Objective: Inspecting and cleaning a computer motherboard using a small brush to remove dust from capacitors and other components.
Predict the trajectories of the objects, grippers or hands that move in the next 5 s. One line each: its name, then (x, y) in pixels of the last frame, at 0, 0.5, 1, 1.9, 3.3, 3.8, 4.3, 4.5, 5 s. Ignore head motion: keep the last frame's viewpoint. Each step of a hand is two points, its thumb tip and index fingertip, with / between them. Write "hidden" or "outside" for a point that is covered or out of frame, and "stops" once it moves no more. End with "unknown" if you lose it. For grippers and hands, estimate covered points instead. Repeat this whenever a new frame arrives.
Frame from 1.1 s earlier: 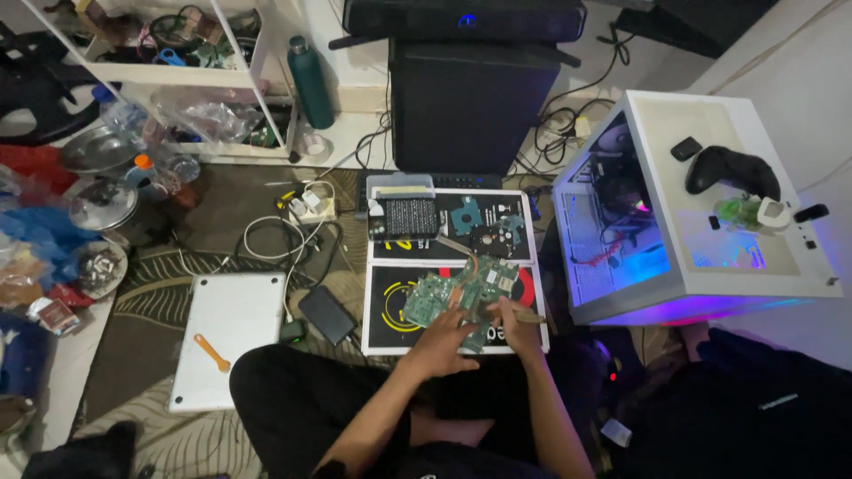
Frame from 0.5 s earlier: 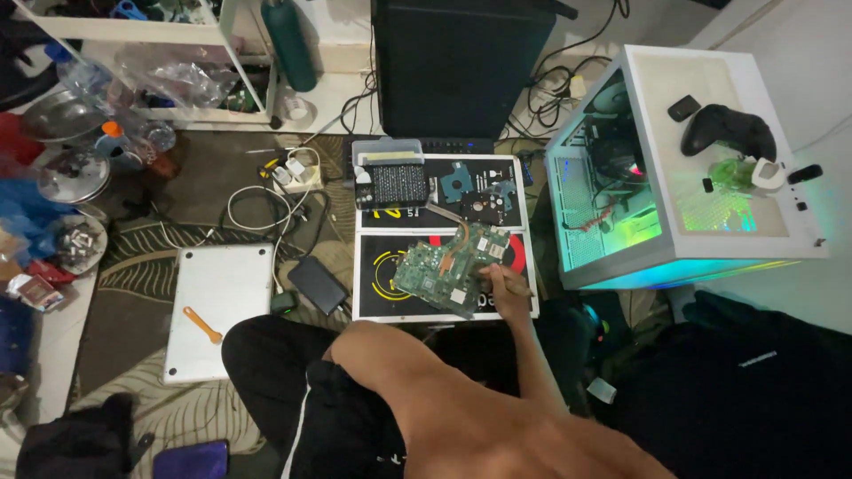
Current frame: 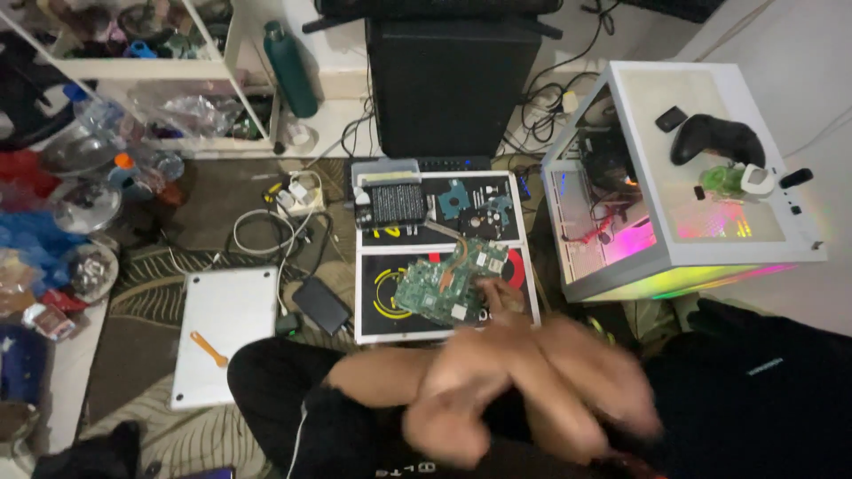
left hand: (484, 446)/(584, 435) (454, 305)/(457, 277) (456, 302)/(455, 275) (453, 294)/(453, 275) stops
right hand: (485, 287)/(479, 287) (490, 278)/(478, 281) (483, 273)/(473, 286) (486, 278)/(470, 290) (486, 273)/(473, 291) stops

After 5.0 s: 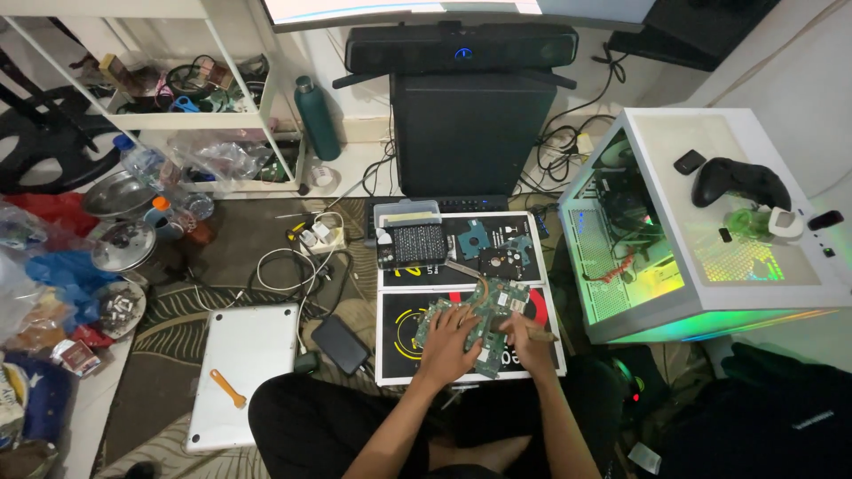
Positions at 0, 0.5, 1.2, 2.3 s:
small wooden-handled brush: (537, 334) (536, 331) (521, 327) (517, 318)
right hand: (514, 314)/(499, 327) (515, 314)/(500, 321) (496, 327)/(494, 333) (496, 313)/(488, 318)

